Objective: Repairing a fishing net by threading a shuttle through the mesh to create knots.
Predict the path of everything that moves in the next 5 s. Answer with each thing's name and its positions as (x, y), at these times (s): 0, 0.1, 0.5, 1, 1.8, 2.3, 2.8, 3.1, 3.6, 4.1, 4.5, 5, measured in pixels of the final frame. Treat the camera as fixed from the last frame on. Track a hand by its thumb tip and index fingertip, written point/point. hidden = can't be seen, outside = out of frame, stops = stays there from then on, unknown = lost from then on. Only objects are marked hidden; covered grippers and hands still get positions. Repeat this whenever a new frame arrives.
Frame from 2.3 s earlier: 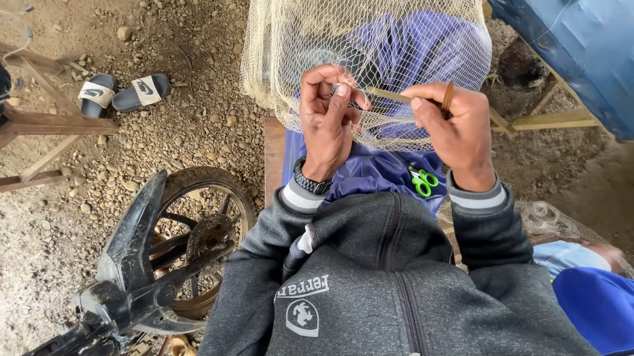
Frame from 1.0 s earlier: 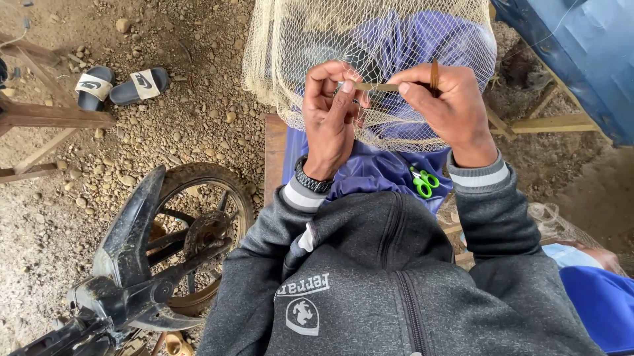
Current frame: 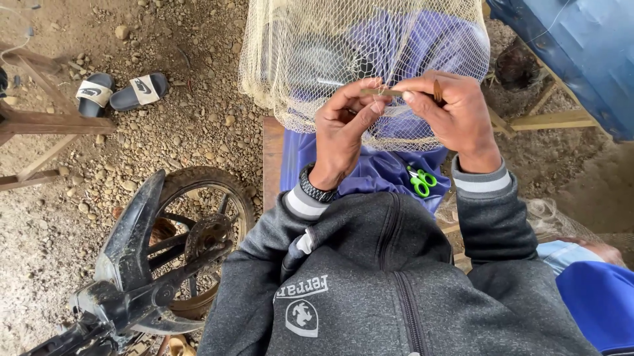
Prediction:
cream fishing net: (367, 64) (365, 64) (365, 63) (362, 62) (373, 63) (389, 64) (403, 62) (391, 61) (373, 63) (365, 63) stops
brown pointed netting shuttle: (438, 93) (432, 91) (430, 93) (413, 96) (402, 184) (393, 249) (382, 242) (376, 238) (369, 245) (342, 279) (390, 287) (489, 292)
flat bamboo mesh gauge stick: (384, 93) (379, 92) (377, 93) (375, 89) (373, 91) (396, 116) (393, 93) (392, 98) (377, 105) (382, 119) (382, 123) (381, 127)
left hand: (385, 104)/(376, 76) (378, 102)/(371, 79) (381, 97)/(366, 71) (357, 87)/(361, 82) (357, 87)/(361, 84) (390, 111)/(399, 104) (372, 77)/(374, 79) (370, 92)/(374, 88) (359, 103)/(359, 87) (387, 130)/(370, 112) (375, 127)/(373, 118) (375, 131)/(371, 123)
right hand: (411, 93)/(396, 86) (404, 89)/(391, 85) (401, 89)/(387, 86) (388, 88)/(376, 84) (405, 111)/(413, 87) (373, 232)/(352, 225) (371, 200)/(359, 183) (362, 215)/(346, 194) (357, 223)/(335, 217) (322, 268)/(306, 252) (377, 297)/(348, 254) (461, 296)/(415, 260)

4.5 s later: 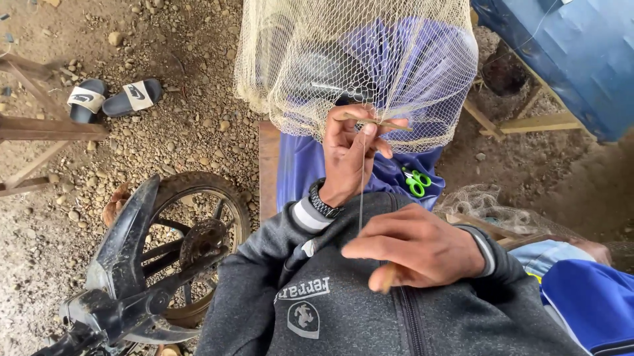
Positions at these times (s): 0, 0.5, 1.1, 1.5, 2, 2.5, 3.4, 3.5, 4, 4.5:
brown pointed netting shuttle: (388, 280) (484, 279) (561, 162) (546, 22) hidden hidden (455, 132) (454, 131) (448, 125) (442, 114)
flat bamboo mesh gauge stick: (376, 123) (376, 126) (378, 131) (372, 127) (375, 109) (379, 95) (405, 116) (403, 116) (400, 111) (389, 108)
left hand: (370, 126)/(367, 118) (370, 130)/(366, 122) (365, 131)/(366, 126) (360, 129)/(362, 122) (353, 107)/(358, 102) (362, 100)/(377, 87) (366, 110)/(372, 107) (363, 110)/(369, 106) (359, 110)/(366, 106) (355, 110)/(362, 106)
right hand: (377, 289)/(347, 249) (458, 283)/(412, 252) (538, 170)/(468, 164) (514, 29)/(460, 38) (430, 112)/(428, 118) (406, 95)/(397, 95) (427, 117)/(419, 119) (425, 119)/(418, 119) (419, 113)/(411, 115) (413, 108)/(405, 110)

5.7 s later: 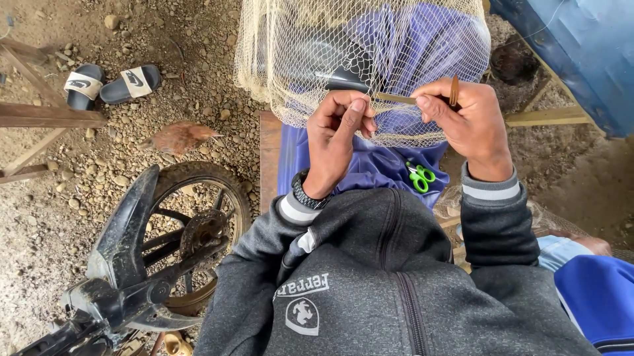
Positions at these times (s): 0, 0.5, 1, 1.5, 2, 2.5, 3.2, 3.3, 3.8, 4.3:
cream fishing net: (363, 61) (362, 61) (361, 61) (358, 62) (361, 63) (371, 62) (386, 61) (382, 58) (363, 60) (347, 60)
brown pointed netting shuttle: (454, 94) (449, 95) (437, 93) (414, 95) (403, 167) (392, 240) (371, 231) (374, 240) hidden hidden
flat bamboo mesh gauge stick: (396, 98) (393, 100) (379, 93) (351, 94) (377, 101) (385, 99) (366, 101) (358, 100) (375, 109) (361, 117)
left hand: (359, 103)/(366, 99) (358, 102)/(367, 99) (353, 100)/(365, 98) (343, 102)/(350, 108) (366, 104)/(377, 96) (361, 93)/(373, 89) (347, 94)/(358, 94) (338, 94)/(350, 88) (356, 102)/(369, 97) (354, 121)/(359, 112)
right hand: (418, 97)/(410, 98) (413, 95)/(403, 98) (401, 89)/(393, 87) (373, 90)/(370, 91) (388, 106)/(385, 96) (377, 227)/(370, 213) (357, 217)/(334, 203) (361, 222)/(333, 207) (320, 200)/(296, 162) (481, 218)/(395, 144)

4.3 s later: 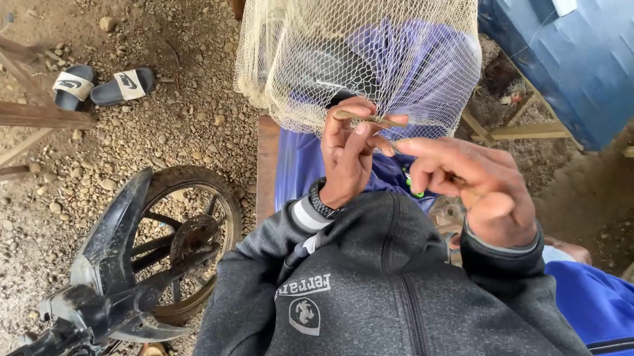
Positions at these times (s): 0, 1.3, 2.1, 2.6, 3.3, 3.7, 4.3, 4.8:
brown pointed netting shuttle: hidden (383, 120) (278, 266) (425, 86) (422, 101) (405, 131) (423, 133) (415, 133)
flat bamboo mesh gauge stick: (369, 119) (347, 118) (353, 109) stops
left hand: (363, 123)/(368, 115) (352, 122)/(349, 110) (346, 109)/(342, 105) (348, 106)/(348, 99) (348, 101)/(349, 94) (343, 103)/(341, 97) stops
right hand: (498, 207)/(406, 143) (395, 116)/(405, 120) (293, 233)/(277, 242) (413, 107)/(404, 98) (394, 117)/(387, 123) (387, 137)/(376, 116) (395, 119)/(389, 119) (381, 126)/(383, 108)

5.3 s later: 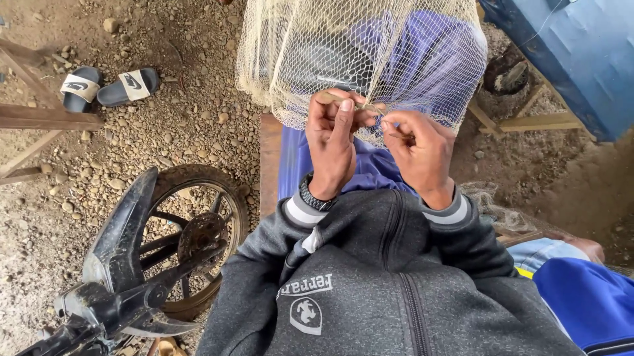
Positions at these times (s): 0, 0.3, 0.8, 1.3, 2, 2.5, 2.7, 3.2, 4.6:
brown pointed netting shuttle: (415, 127) (415, 126) (384, 166) (349, 212) (323, 231) (401, 108) (389, 106) (377, 113) (367, 212)
flat bamboo mesh gauge stick: (355, 104) (354, 104) (357, 106) (353, 107) (347, 122) (351, 117) (350, 119) (348, 121) (355, 127)
left hand: (346, 99)/(346, 95) (344, 99)/(341, 96) (348, 99)/(347, 99) (343, 105)/(340, 100) (357, 131)/(339, 117) (349, 120)/(345, 117) (347, 120)/(344, 117) (347, 123)/(343, 119) (359, 125)/(348, 116)
right hand: (386, 119)/(383, 120) (403, 104)/(398, 106) (367, 136)/(361, 131) (335, 181)/(319, 179) (307, 238)/(300, 189) (415, 98)/(419, 91) (410, 81)/(407, 91) (394, 92)/(400, 106) (367, 202)/(356, 195)

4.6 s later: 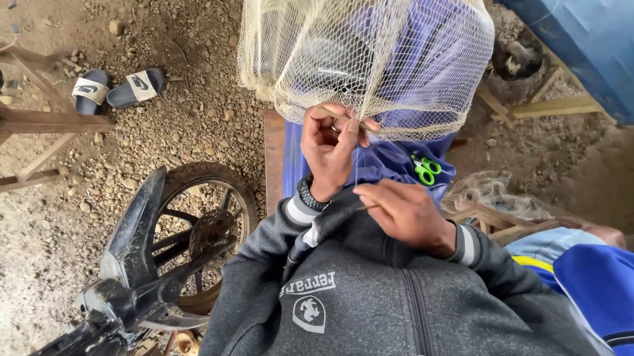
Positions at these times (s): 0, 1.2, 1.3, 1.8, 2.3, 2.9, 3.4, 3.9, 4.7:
cream fishing net: (367, 61) (364, 62) (362, 63) (361, 62) (358, 63) (357, 60) (343, 56) (352, 53) (361, 58)
brown pointed netting shuttle: (367, 208) (319, 243) (328, 222) (372, 129) (365, 127) (340, 111) (370, 117) (368, 119) (365, 122)
flat bamboo mesh gauge stick: (352, 122) (347, 131) (343, 124) (329, 117) (325, 118) hidden hidden hidden hidden
left hand: (355, 120)/(344, 111) (350, 135)/(339, 126) (340, 125)/(332, 122) (333, 116)/(326, 111) (331, 115)/(324, 110) (349, 124)/(343, 120) (378, 140)/(384, 129) (353, 124)/(358, 113) (344, 117)/(338, 105)
right hand: (366, 198)/(354, 191) (320, 253)/(302, 209) (334, 226)/(310, 202) (389, 135)/(385, 129) (383, 134)/(380, 129) (362, 128)/(351, 105) (400, 129)/(384, 99) (349, 109)/(342, 100) (366, 109)/(372, 111)

